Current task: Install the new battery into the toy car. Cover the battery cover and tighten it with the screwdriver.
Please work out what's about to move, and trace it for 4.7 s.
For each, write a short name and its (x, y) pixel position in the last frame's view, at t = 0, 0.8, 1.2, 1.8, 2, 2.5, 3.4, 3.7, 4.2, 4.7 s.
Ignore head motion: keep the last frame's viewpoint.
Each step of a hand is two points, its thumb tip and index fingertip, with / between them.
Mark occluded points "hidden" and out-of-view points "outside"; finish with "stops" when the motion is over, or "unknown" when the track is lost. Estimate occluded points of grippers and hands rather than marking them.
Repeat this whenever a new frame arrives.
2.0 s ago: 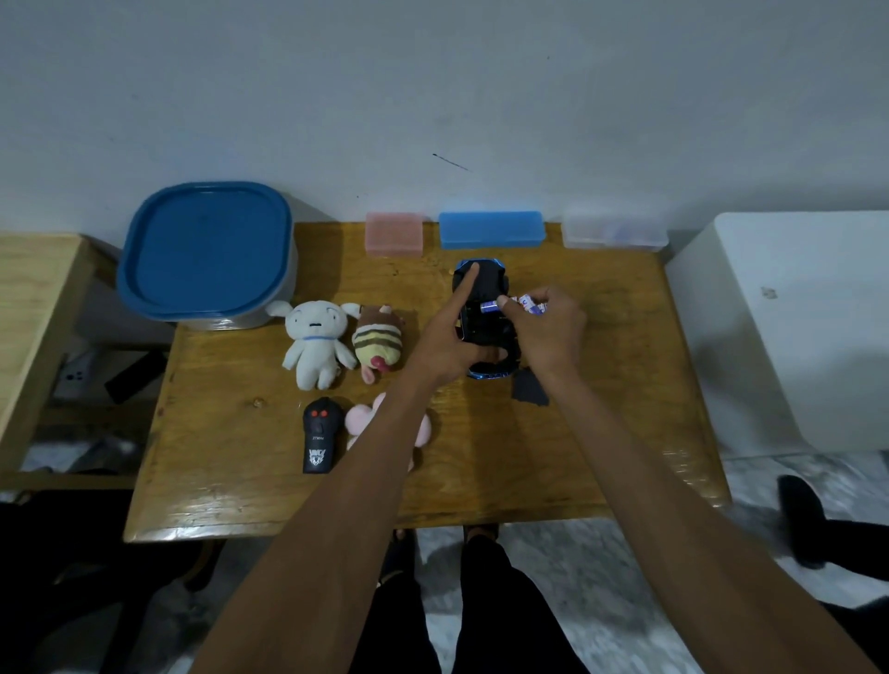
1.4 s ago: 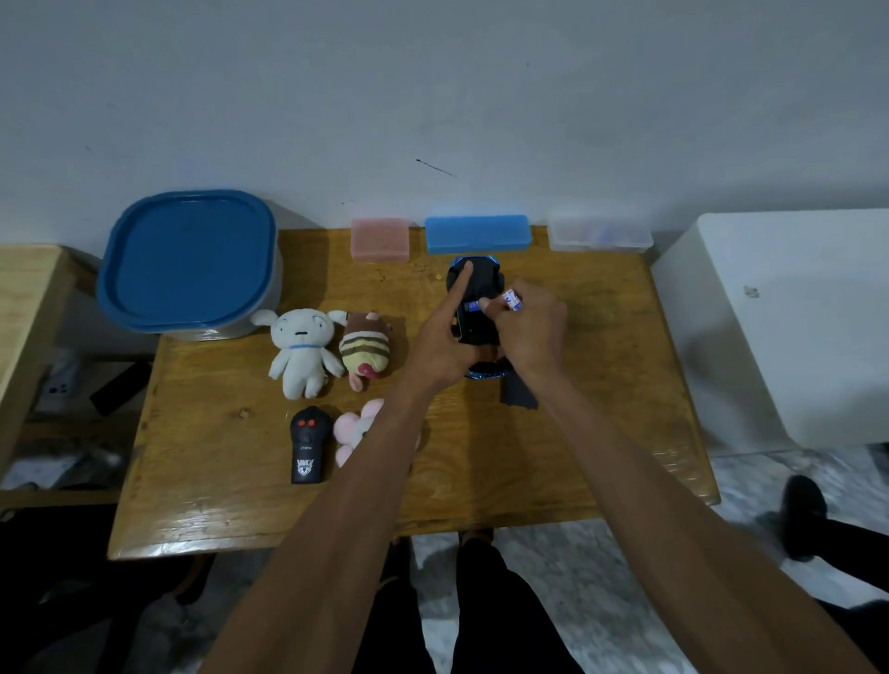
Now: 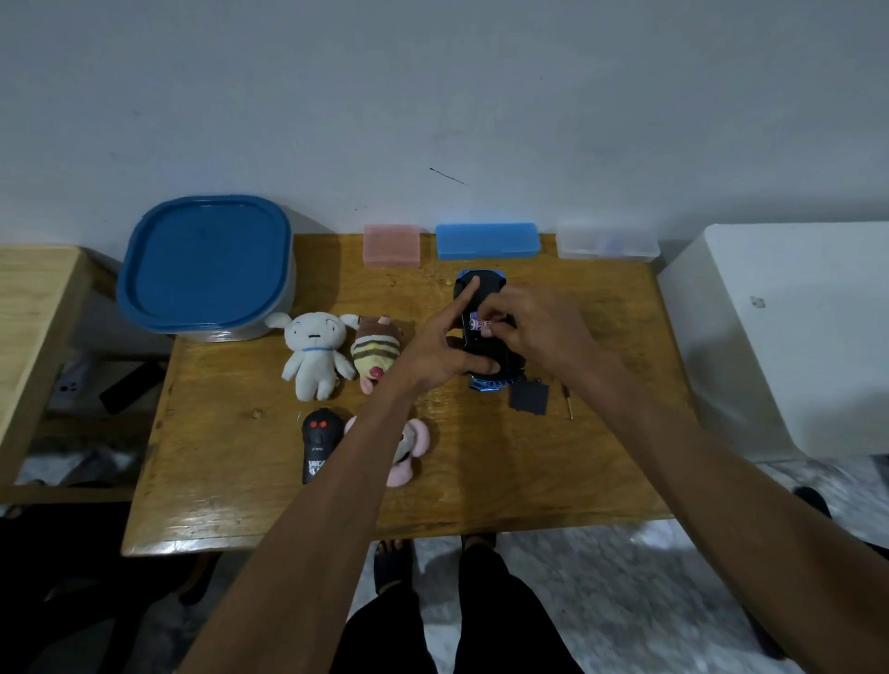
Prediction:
blue toy car: (486, 331) (495, 323) (495, 311) (489, 303) (490, 305) (495, 321) (498, 339) (500, 330) stops
blue and white battery: hidden (492, 309) (491, 300) (490, 292) (491, 295) (496, 310) (500, 328) (503, 319) hidden hidden
blue and white battery: (479, 322) (494, 320) (492, 311) (489, 304) (490, 308) (495, 322) (499, 340) (502, 332) hidden hidden
blue and white battery: hidden (518, 292) (507, 297) (491, 316) (489, 319) (495, 334) (497, 351) (500, 343) hidden hidden
black battery cover: (528, 396) (528, 396) (528, 396) (528, 396) (528, 396) (528, 396) (542, 361) (558, 301) (505, 317) (499, 326)
left hand: (488, 373)/(481, 288) (497, 366)/(488, 277) (500, 355)/(489, 267) (495, 350)/(480, 260) (492, 353)/(484, 262) (497, 365)/(488, 277) (495, 384)/(495, 295) (497, 376)/(499, 288) (493, 367)/(496, 279) (491, 371)/(497, 286)
right hand: (489, 325)/(486, 316) (509, 295)/(497, 282) (509, 293)/(517, 276) (509, 312)/(513, 313) (504, 316)/(509, 318) (550, 339)/(547, 352) (554, 356)/(560, 347) (579, 286)/(578, 279) (522, 302)/(520, 293) (516, 306)/(512, 301)

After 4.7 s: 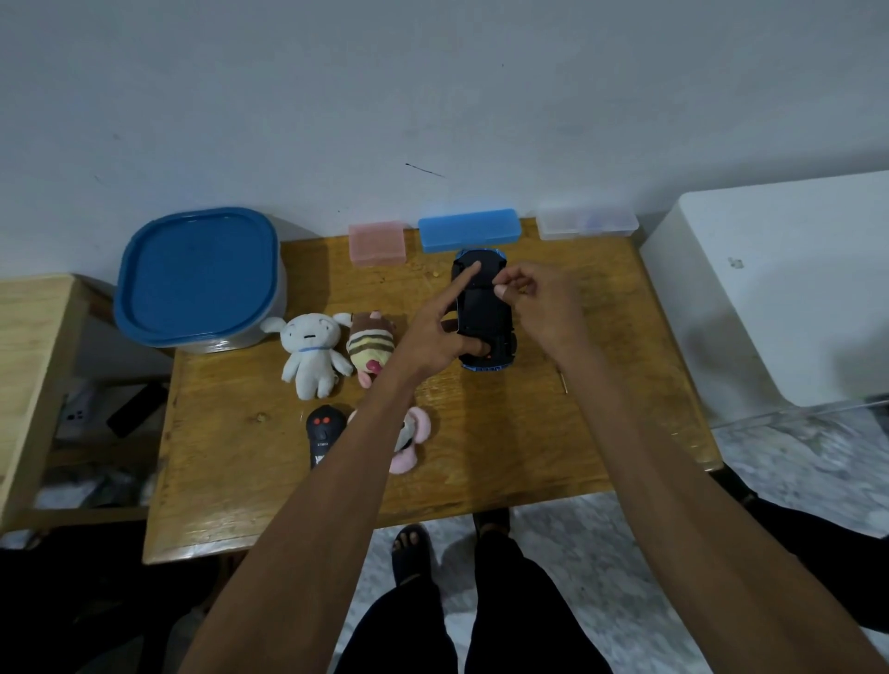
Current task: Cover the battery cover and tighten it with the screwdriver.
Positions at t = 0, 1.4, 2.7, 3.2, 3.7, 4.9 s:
black battery cover: (483, 306) (481, 305) (480, 306) (486, 305) (502, 313) (495, 315)
small screwdriver: (563, 378) (563, 378) (563, 378) (563, 378) (563, 378) (540, 260)
left hand: (482, 352)/(479, 269) (480, 353)/(478, 272) (479, 353)/(475, 273) (487, 351)/(482, 274) (500, 354)/(499, 285) (490, 355)/(487, 288)
right hand: (499, 287)/(495, 283) (495, 282)/(490, 280) (496, 284)/(490, 282) (496, 284)/(494, 283) (511, 285)/(533, 279) (538, 265)/(546, 256)

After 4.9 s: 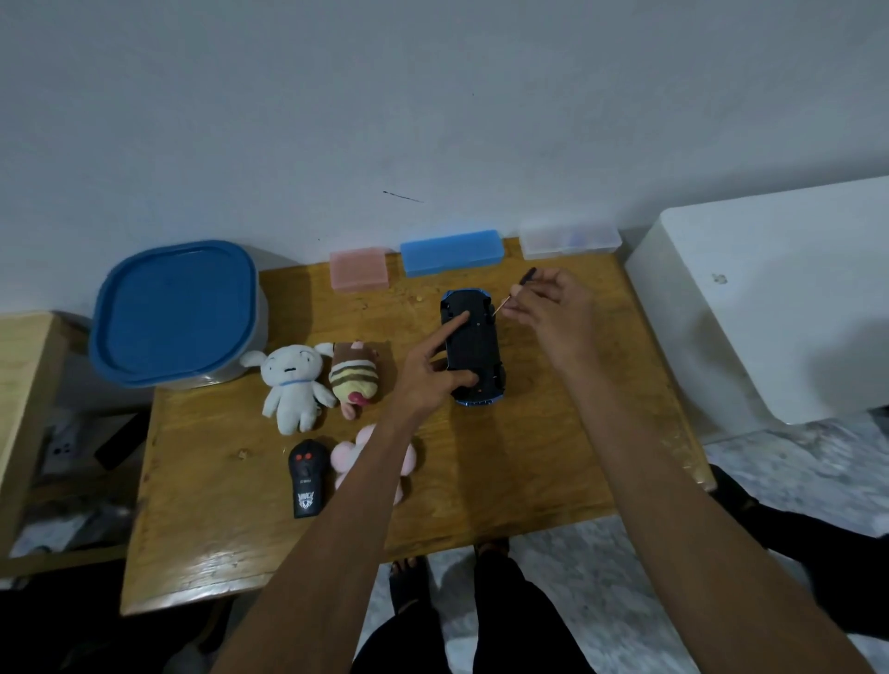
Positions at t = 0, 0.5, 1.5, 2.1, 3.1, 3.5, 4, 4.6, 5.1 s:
small screwdriver: (514, 290) (498, 296) (484, 297) (484, 299) (490, 297) stops
right hand: (516, 291)/(523, 283) (498, 299)/(505, 290) (487, 296)/(492, 274) (487, 297)/(495, 290) (492, 294)/(501, 288) (488, 296)/(498, 288) (486, 293)/(502, 282) (490, 293)/(503, 285) (492, 297)/(503, 283)

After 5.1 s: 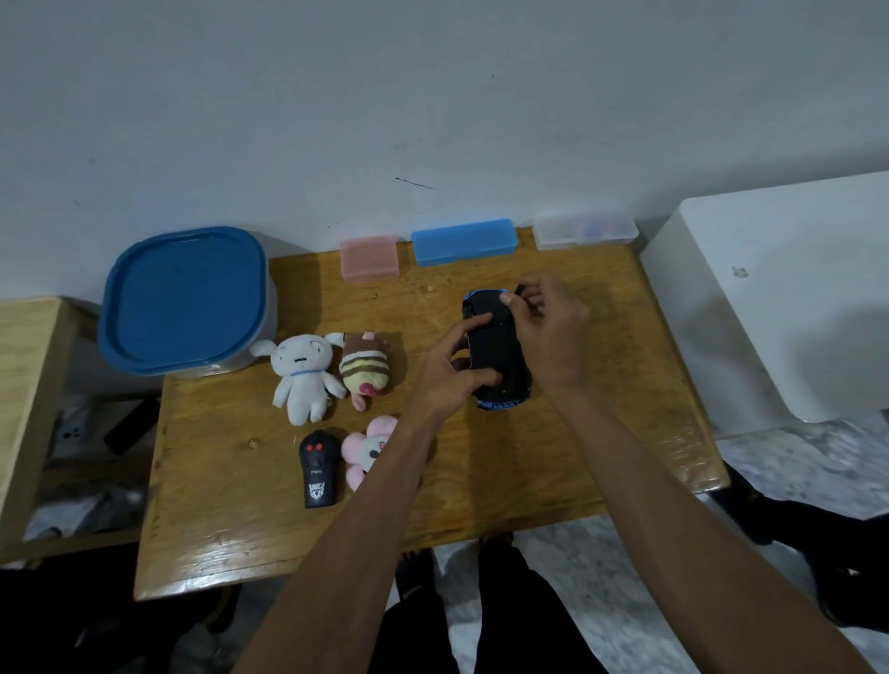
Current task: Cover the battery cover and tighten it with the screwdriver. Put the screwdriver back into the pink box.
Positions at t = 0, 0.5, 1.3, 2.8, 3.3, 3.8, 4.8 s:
blue toy car: (496, 349) (499, 351) (488, 354) (532, 364) stops
small screwdriver: (515, 293) (525, 293) (583, 297) (586, 284) (459, 259) (378, 258) hidden
left hand: (498, 380)/(491, 318) (496, 364)/(493, 318) (506, 364)/(497, 323) (577, 373)/(560, 321) (416, 275)/(381, 248) (353, 283)/(348, 249) (347, 269)/(333, 212)
right hand: (510, 291)/(521, 277) (512, 291)/(530, 282) (575, 289)/(592, 280) (591, 278)/(599, 286) (456, 260)/(442, 265) (380, 264)/(384, 256) (378, 237)/(379, 236)

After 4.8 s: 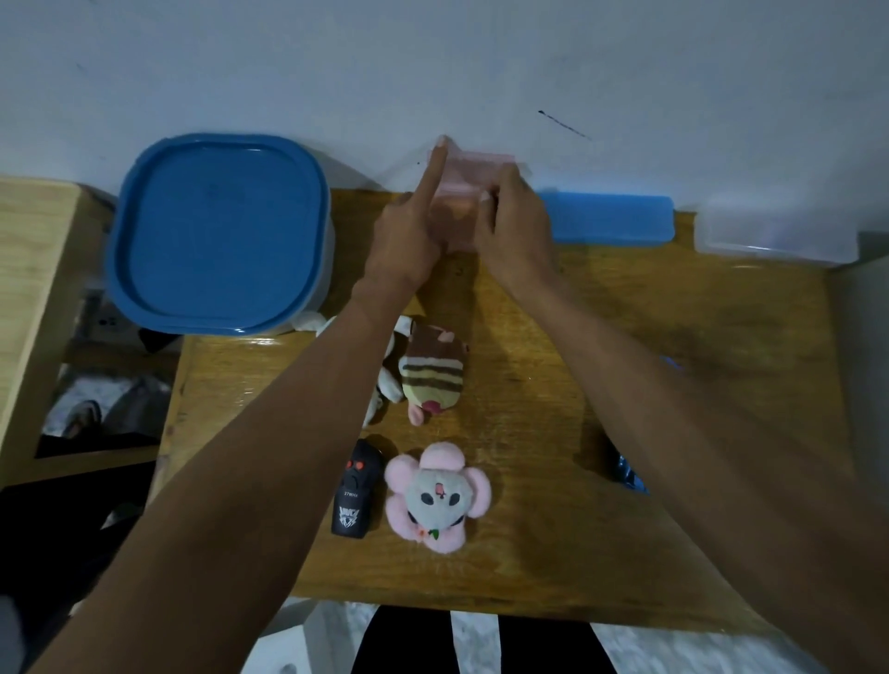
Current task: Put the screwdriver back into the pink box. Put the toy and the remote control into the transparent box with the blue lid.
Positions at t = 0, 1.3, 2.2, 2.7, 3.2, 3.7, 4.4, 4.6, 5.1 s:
blue container lid: (218, 235) (218, 235) (218, 235) (222, 237) (228, 235) (212, 216) (185, 471) (213, 465) (209, 471)
left hand: (433, 227)/(432, 142) (432, 225)/(425, 158) (434, 228)/(431, 187) (168, 244)/(123, 193) (198, 291)/(146, 220) (175, 288)/(115, 203) (142, 559)/(112, 452) (191, 531)/(142, 446) (250, 460)/(225, 389)
right hand: (488, 194)/(489, 191) (493, 211)/(486, 200) (454, 212)/(470, 191) (252, 257)/(302, 199) (258, 281)/(305, 221) (231, 269)/(301, 183) (210, 519)/(275, 433) (233, 517)/(292, 442) (313, 418)/(332, 379)

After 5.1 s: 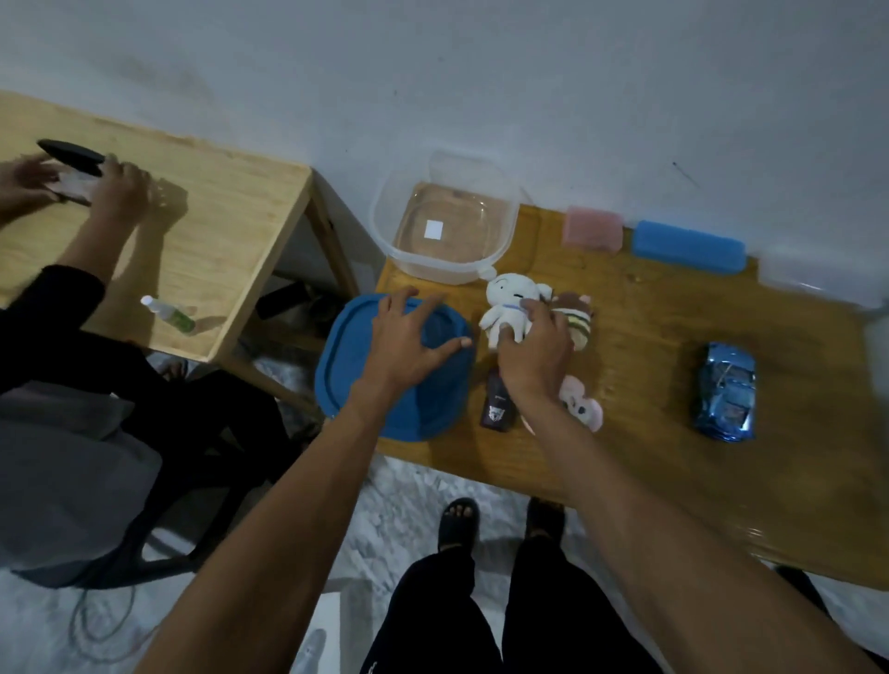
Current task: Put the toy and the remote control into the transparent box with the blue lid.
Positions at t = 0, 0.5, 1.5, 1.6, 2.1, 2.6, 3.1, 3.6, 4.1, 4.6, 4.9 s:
white dog plush: (510, 307) (517, 309) (439, 196) (436, 200) (439, 203) (429, 198) stops
striped cake plush: (571, 321) (565, 323) (478, 195) (470, 196) (466, 209) (475, 205) stops
pink flower plush: (575, 406) (575, 406) (575, 406) (575, 406) (575, 406) (575, 406) (558, 412) (574, 388) (545, 247) (472, 206) (463, 227)
black remote control: (497, 400) (497, 400) (497, 400) (497, 400) (497, 400) (497, 400) (517, 394) (525, 374) (490, 244) (426, 215) (427, 227)
left hand: (469, 339)/(441, 300) (523, 330)/(522, 282) (446, 207)/(440, 160) (439, 209)/(437, 165) (447, 205)/(436, 171) (530, 315)/(524, 291) (510, 397)/(515, 380) (545, 396)/(528, 356) (508, 258)/(500, 202) (423, 230)/(429, 189) (417, 234)/(439, 202)
right hand: (505, 326)/(521, 304) (562, 331)/(584, 294) (471, 195)/(493, 155) (470, 197)/(487, 160) (469, 185)/(488, 161) (546, 307)/(554, 287) (549, 430)/(559, 388) (560, 400)/(583, 366) (537, 250)/(566, 198) (463, 213)/(477, 171) (457, 228)/(458, 191)

